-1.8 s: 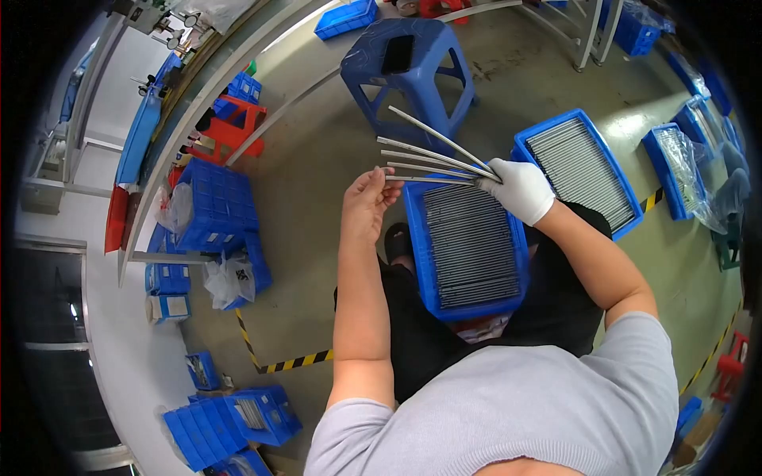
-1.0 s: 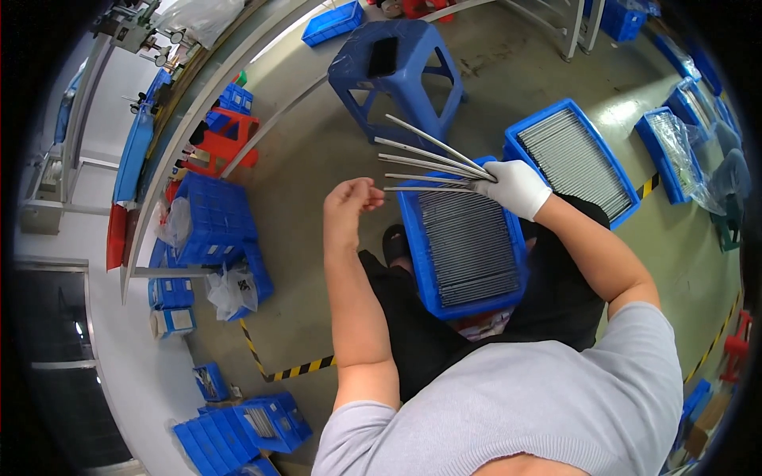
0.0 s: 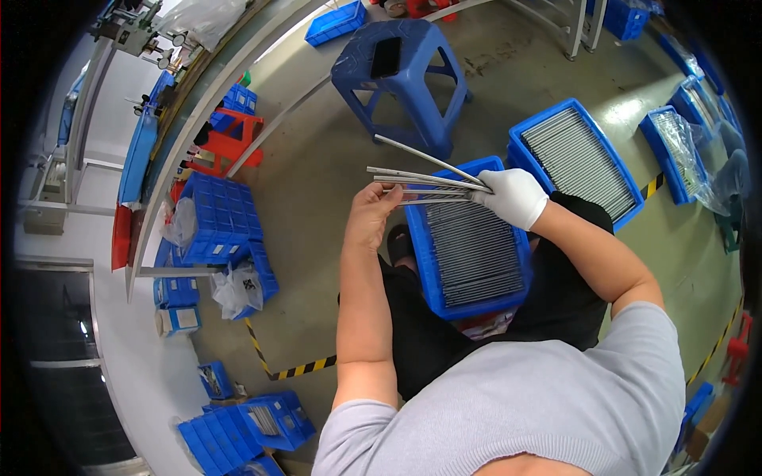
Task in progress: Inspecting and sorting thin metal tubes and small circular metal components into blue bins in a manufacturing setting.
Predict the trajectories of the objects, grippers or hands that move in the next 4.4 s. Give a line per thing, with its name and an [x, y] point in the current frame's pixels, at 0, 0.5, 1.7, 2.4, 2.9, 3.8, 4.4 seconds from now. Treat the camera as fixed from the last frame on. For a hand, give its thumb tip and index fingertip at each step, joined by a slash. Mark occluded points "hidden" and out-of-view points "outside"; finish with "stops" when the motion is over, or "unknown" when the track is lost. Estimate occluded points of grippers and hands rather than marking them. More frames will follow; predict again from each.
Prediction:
bunch of thin metal tubes: [431, 181] [434, 181] [435, 179] [432, 186] [438, 187] [435, 226] [434, 229]
left hand: [401, 188]/[403, 181] [367, 176]/[378, 174] [394, 187]/[396, 181] [383, 182]/[388, 179] [365, 182]/[373, 181] [384, 194]/[388, 185] [372, 192]/[378, 191]
right hand: [472, 196]/[487, 195] [472, 192]/[491, 198] [470, 190]/[489, 192] [474, 196]/[491, 195] [473, 200]/[487, 199] [462, 227]/[479, 245] [462, 229]/[481, 240]

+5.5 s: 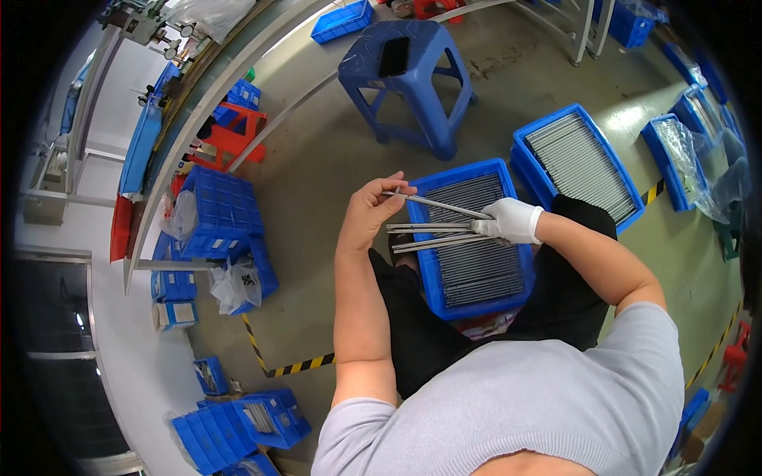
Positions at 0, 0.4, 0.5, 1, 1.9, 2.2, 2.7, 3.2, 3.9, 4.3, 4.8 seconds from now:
bunch of thin metal tubes: [445, 226] [451, 200] [451, 176] [429, 178] [468, 209] [458, 165] [455, 166] [455, 175] [438, 179] [448, 171] [448, 180]
small metal ring gauge: [392, 193] [343, 183] [380, 192] hidden hidden hidden [388, 171] [394, 173] hidden hidden [396, 183]
left hand: [404, 198]/[405, 184] [345, 180]/[351, 177] [372, 182]/[377, 181] [456, 176]/[457, 190] [455, 212]/[450, 196] [412, 192]/[410, 181] [375, 162]/[388, 164] [389, 170]/[394, 166] [383, 181]/[388, 175] [395, 180]/[399, 175] [391, 175]/[397, 172]
right hand: [469, 226]/[487, 238] [480, 209]/[492, 228] [478, 201]/[485, 220] [450, 235]/[461, 229] [471, 224]/[487, 237] [479, 189]/[489, 189] [479, 190]/[491, 197] [480, 196]/[488, 198] [470, 202]/[484, 198] [482, 195]/[490, 192] [479, 199]/[496, 204]

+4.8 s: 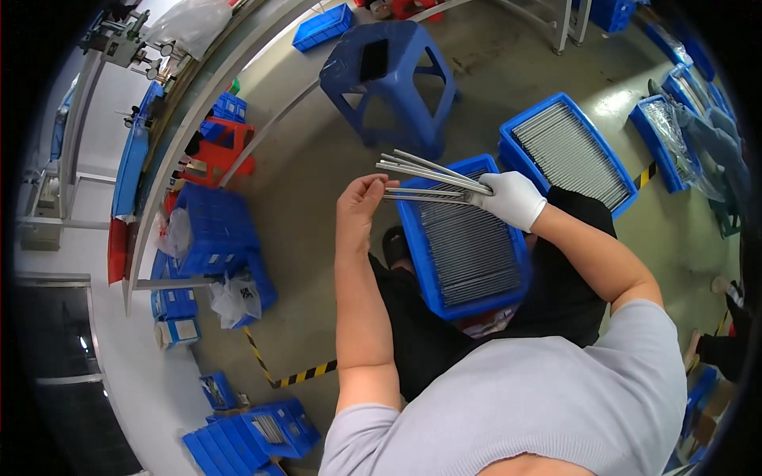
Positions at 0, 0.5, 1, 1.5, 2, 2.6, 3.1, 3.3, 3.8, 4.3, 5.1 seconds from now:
bunch of thin metal tubes: [436, 180] [439, 182] [436, 185] [439, 188] [437, 190] [436, 200] [434, 206] [434, 205] [438, 208] [435, 215] [435, 219]
small metal ring gauge: [383, 187] [386, 183] [384, 189] [390, 191] [358, 183] [371, 191] [378, 197] [375, 198] [373, 185] [384, 190] [352, 188]
left hand: [378, 179]/[383, 176] [389, 186]/[389, 173] [390, 193]/[389, 178] [395, 195]/[396, 184] [356, 181]/[364, 179] [369, 187]/[376, 182] [377, 193]/[382, 190] [376, 194]/[380, 189] [376, 186]/[381, 177] [389, 194]/[391, 180] [358, 191]/[364, 180]
right hand: [468, 197]/[486, 201] [465, 200]/[484, 205] [462, 205]/[477, 209] [462, 209]/[478, 214] [464, 201]/[475, 217] [465, 210]/[475, 227] [462, 217]/[472, 226] [462, 214]/[470, 231] [465, 211]/[482, 236] [462, 215]/[483, 243] [464, 225]/[481, 247]

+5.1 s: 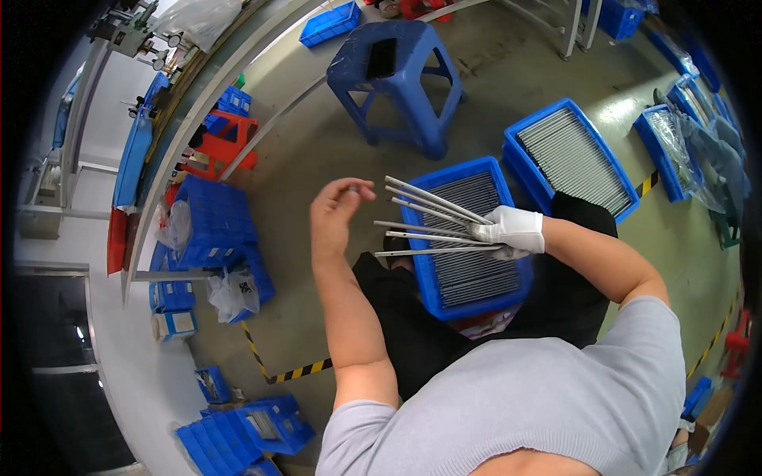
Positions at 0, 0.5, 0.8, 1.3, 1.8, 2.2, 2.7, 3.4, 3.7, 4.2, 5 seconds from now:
bunch of thin metal tubes: [437, 221] [438, 221] [438, 216] [437, 213] [436, 218] [436, 223] [440, 218] [440, 217] [460, 219] [533, 174] [537, 153]
small metal ring gauge: [355, 188] [380, 188] [383, 193] [382, 194] [380, 192] [378, 190] [387, 192] [364, 175] [381, 172] [411, 166] [414, 172]
left hand: [362, 190]/[367, 180] [383, 192]/[389, 180] [389, 199]/[388, 181] [391, 202]/[390, 185] [369, 191]/[370, 181] [381, 190]/[386, 183] [392, 197]/[394, 184] [347, 173]/[367, 170] [399, 158]/[409, 160] [405, 157]/[416, 160] [406, 162]/[420, 168]
right hand: [466, 228]/[482, 250] [464, 218]/[486, 246] [462, 220]/[486, 237] [462, 223]/[485, 230] [463, 227]/[484, 234] [460, 231]/[484, 240] [461, 231]/[485, 239] [461, 255]/[481, 253] [457, 243]/[478, 244] [508, 195]/[510, 180] [525, 164]/[524, 163]

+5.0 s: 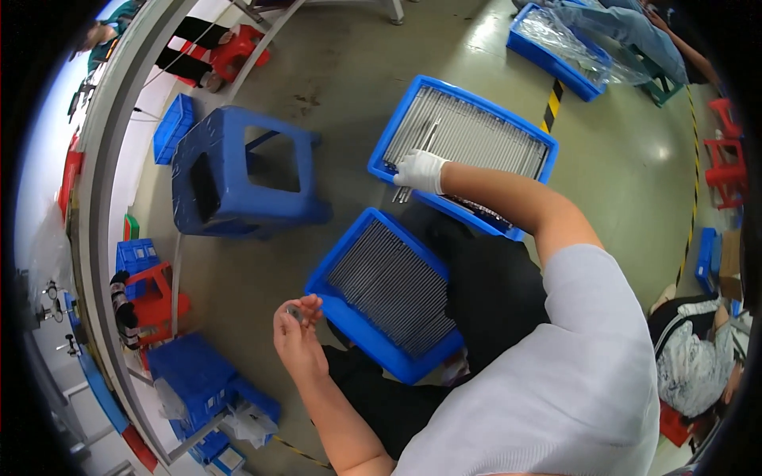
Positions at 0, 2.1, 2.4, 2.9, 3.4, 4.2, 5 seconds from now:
bunch of thin metal tubes: [417, 159] [411, 126] [411, 125] [408, 126] [406, 125] [406, 125] hidden
small metal ring gauge: [294, 313] [304, 323] [303, 325] [303, 327] [305, 328] [310, 317] [259, 333]
left hand: [280, 312]/[298, 302] [295, 326]/[308, 313] unknown
right hand: [410, 181]/[409, 181] [417, 137]/[417, 129] [424, 143]/[426, 135] [419, 137]/[412, 127] [410, 161]/[407, 132] [402, 161]/[398, 133] [389, 248]/[386, 240]

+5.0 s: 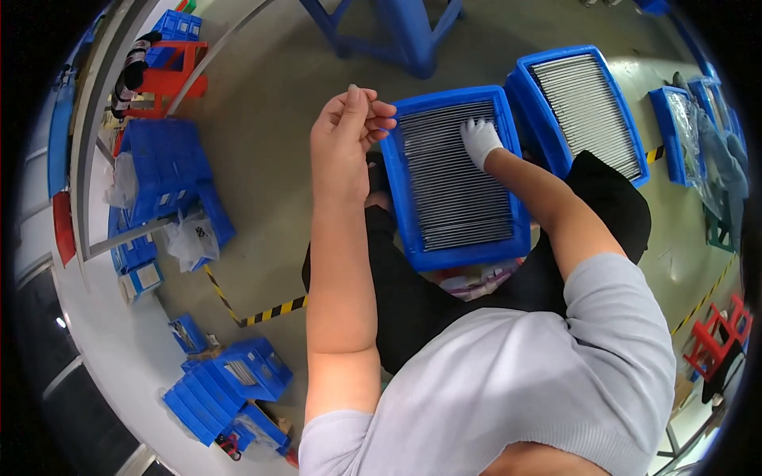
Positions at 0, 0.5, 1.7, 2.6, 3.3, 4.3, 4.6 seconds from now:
small metal ring gauge: [355, 89] [339, 101] hidden [326, 96] [361, 101] [383, 126] hidden
bunch of thin metal tubes: [443, 133] [438, 139] hidden [454, 84] [456, 95] [459, 101] [459, 102]
left hand: [354, 86]/[376, 95] [335, 99]/[361, 105] [348, 70]/[365, 76] [323, 94]/[344, 97] [357, 100]/[374, 98] [400, 125]/[402, 117] [354, 115]/[363, 114]
right hand: [470, 137]/[470, 129] [461, 132]/[461, 127] [502, 139]/[512, 136] [504, 116]/[514, 116] [502, 126]/[518, 122] [501, 130]/[519, 129] [503, 129]/[522, 128]

